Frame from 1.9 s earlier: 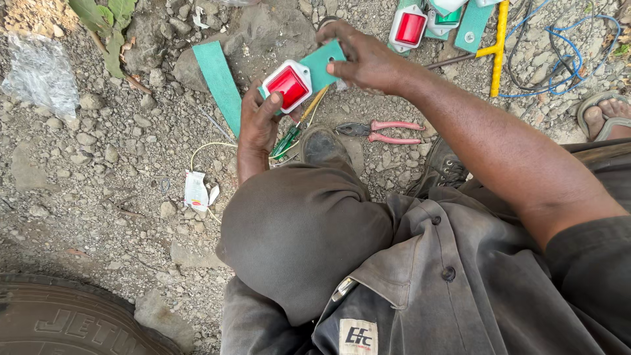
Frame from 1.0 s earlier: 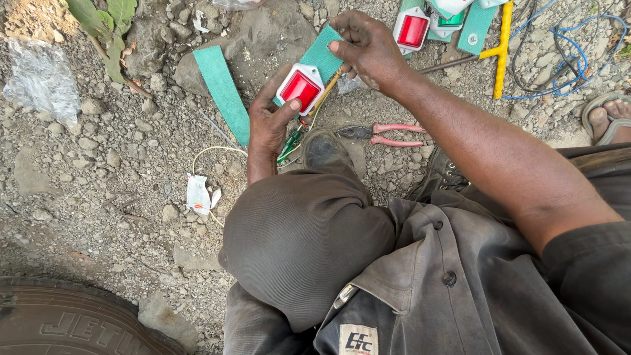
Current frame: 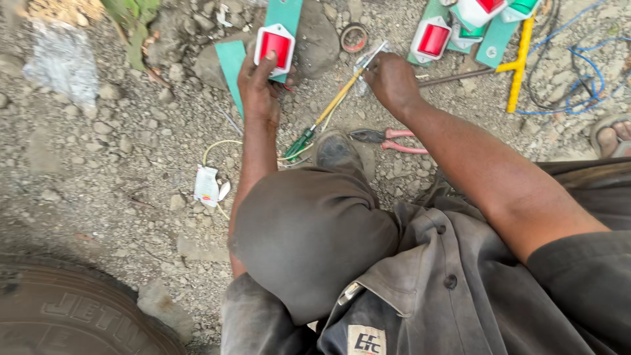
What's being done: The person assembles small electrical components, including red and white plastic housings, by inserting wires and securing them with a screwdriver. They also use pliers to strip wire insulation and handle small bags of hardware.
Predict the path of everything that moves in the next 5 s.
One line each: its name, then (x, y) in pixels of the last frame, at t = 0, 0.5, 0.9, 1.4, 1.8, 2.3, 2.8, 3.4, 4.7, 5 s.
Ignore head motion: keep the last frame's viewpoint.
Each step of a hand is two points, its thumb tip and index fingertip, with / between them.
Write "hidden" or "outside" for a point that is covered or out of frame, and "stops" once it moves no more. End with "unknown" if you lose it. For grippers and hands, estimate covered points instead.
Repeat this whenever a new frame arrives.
red and white lamp on green strip: (277, 37) (288, 42) (291, 42) (291, 46) (291, 41) (284, 37) (285, 34) (291, 34) (290, 34) (285, 37)
pink-handled pliers: (387, 139) (387, 139) (387, 139) (387, 139) (387, 139) (395, 140) (331, 50) outside outside (326, 21)
left hand: (273, 55)/(263, 39) (281, 58)/(273, 41) (285, 57)/(276, 39) (287, 60)/(278, 41) (284, 58)/(276, 40) (276, 54)/(269, 39) (279, 48)/(273, 31) (284, 48)/(277, 35) (277, 40)/(275, 35) (274, 43)/(270, 38)
right hand: (370, 77)/(376, 69) (352, 51)/(352, 38) (302, 32)/(300, 25) (299, 38)/(295, 32) (332, 53)/(324, 49) (417, 157)/(417, 138) (354, 77)/(358, 66) (335, 22)/(337, 14) (324, 21)/(339, 8) (343, 53)/(356, 39)

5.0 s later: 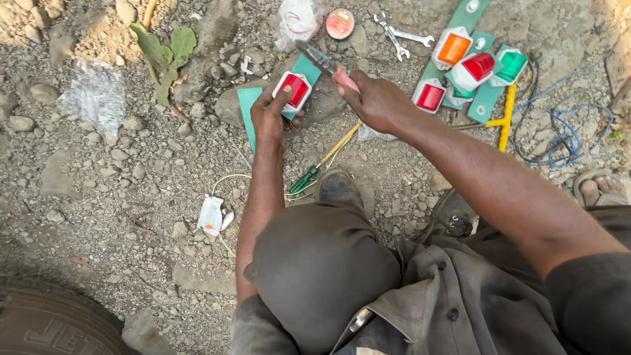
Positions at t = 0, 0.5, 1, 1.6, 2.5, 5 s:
red and white lamp on green strip: (298, 84) (293, 47) (334, 52) (407, 51) outside hidden
pink-handled pliers: (335, 74) (388, 185) stops
long screwdriver with green handle and yellow shaft: (330, 153) (330, 153) (330, 153) (325, 135) (486, 69) outside
left hand: (287, 89)/(283, 84) (283, 73)/(274, 51) (329, 88)/(306, 51) (302, 179)/(293, 175) (406, 180)/(373, 131) (532, 90)/(524, 44)
right hand: (349, 102)/(361, 89) (341, 94)/(354, 16) (330, 74)/outside (395, 61)/(403, 40) outside unknown

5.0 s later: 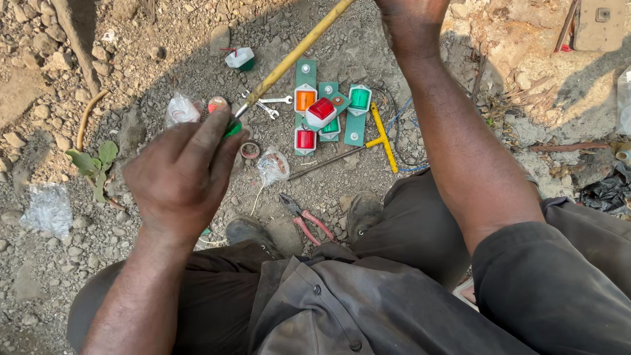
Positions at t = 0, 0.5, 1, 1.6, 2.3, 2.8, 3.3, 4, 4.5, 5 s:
long screwdriver with green handle and yellow shaft: (288, 62) (299, 78) (308, 63) (320, 79) (317, 86) (286, 65) (305, 68) (277, 56) (319, 88) (274, 64)
left hand: (253, 133)/(233, 110) (242, 135)/(232, 121) (264, 131)/(256, 102) (255, 131)/(237, 105) (272, 136)/(260, 109) (258, 132)/(248, 106) (257, 126)/(246, 103) (248, 122)/(245, 98) (287, 141)/(278, 117) (245, 129)/(239, 109)

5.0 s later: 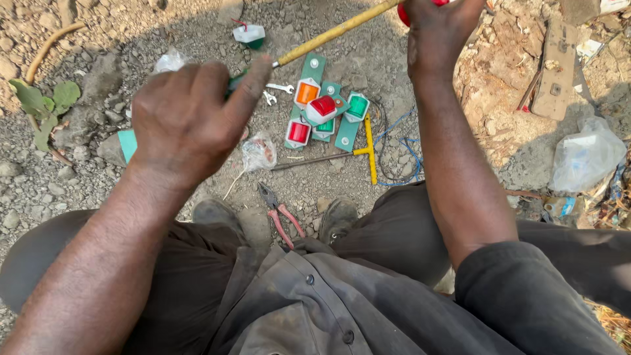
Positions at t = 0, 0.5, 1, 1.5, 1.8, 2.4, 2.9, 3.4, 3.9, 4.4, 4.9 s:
red and white lamp on green strip: (419, 6) outside outside outside outside outside (414, 10) (409, 6) (406, 9) (402, 17) (344, 54)
long screwdriver with green handle and yellow shaft: (311, 44) (333, 63) (327, 66) (310, 49) (310, 58) (328, 77) (322, 56) (307, 51) (320, 62) (313, 76) (214, 8)
left hand: (260, 102)/(263, 79) (260, 105)/(247, 73) (265, 145)/(263, 113) (254, 110)/(260, 90) (261, 122)/(259, 88) (266, 126)/(266, 118) (281, 102)/(273, 84) (254, 103)/(246, 91) (261, 103)/(243, 86) (269, 115)/(261, 93) (230, 66)/(204, 65)
right hand: outside outside outside outside outside (390, 4)/outside (388, 2)/outside (386, 13)/outside (385, 8)/outside (377, 16)/outside (335, 33)/(331, 37)

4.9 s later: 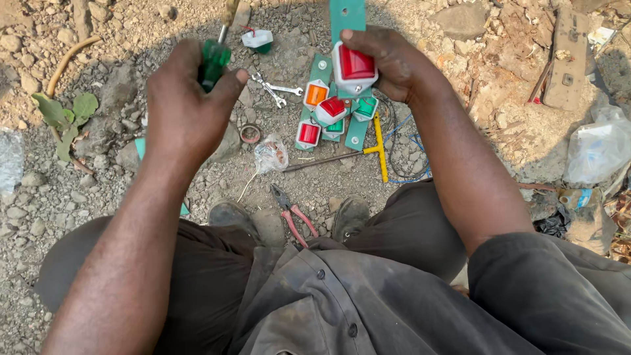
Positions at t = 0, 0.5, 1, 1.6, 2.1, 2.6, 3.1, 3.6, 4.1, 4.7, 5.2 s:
red and white lamp on green strip: (353, 54) (287, 78) (298, 54) (329, 50) outside outside outside outside outside outside outside
long screwdriver with green handle and yellow shaft: (228, 16) (175, 10) (164, 16) (267, 5) (305, 13) (341, 61) (337, 58) (338, 78) (352, 75) (335, 81) (333, 82)
left hand: (244, 71)/(219, 71) (231, 49)/(211, 47) (240, 61)/(221, 59) (302, 104)/(282, 93) (270, 112)/(249, 86) (273, 148)/(260, 113) (266, 142)/(258, 98) (262, 131)/(274, 125) (281, 132)/(279, 109) (280, 127)/(283, 131) (282, 140)/(274, 116)
right hand: (344, 34)/(339, 38) (328, 50)/(297, 85) (302, 81)/(293, 80) (351, 22)/(343, 10) (379, 3)/outside outside outside outside outside outside outside

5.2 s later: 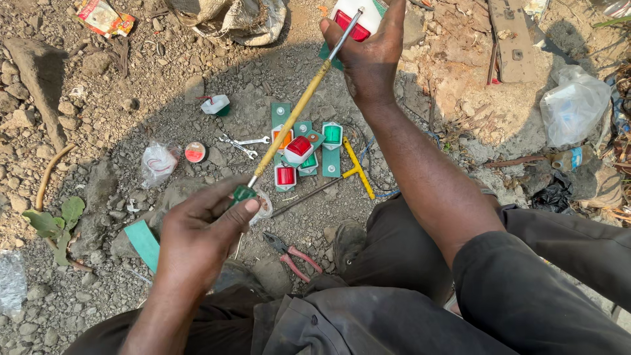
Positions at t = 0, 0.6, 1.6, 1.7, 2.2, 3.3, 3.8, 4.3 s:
long screwdriver with green handle and yellow shaft: (282, 135) (280, 130) (266, 126) (289, 134) (265, 117) (264, 115) (265, 121) (276, 118)
left hand: (248, 201)/(237, 180) (210, 193)/(208, 183) (234, 190)/(217, 166) (246, 200)/(242, 182) (228, 189)/(209, 159) (242, 205)/(227, 180) (239, 197)/(224, 181) (245, 186)/(231, 161)

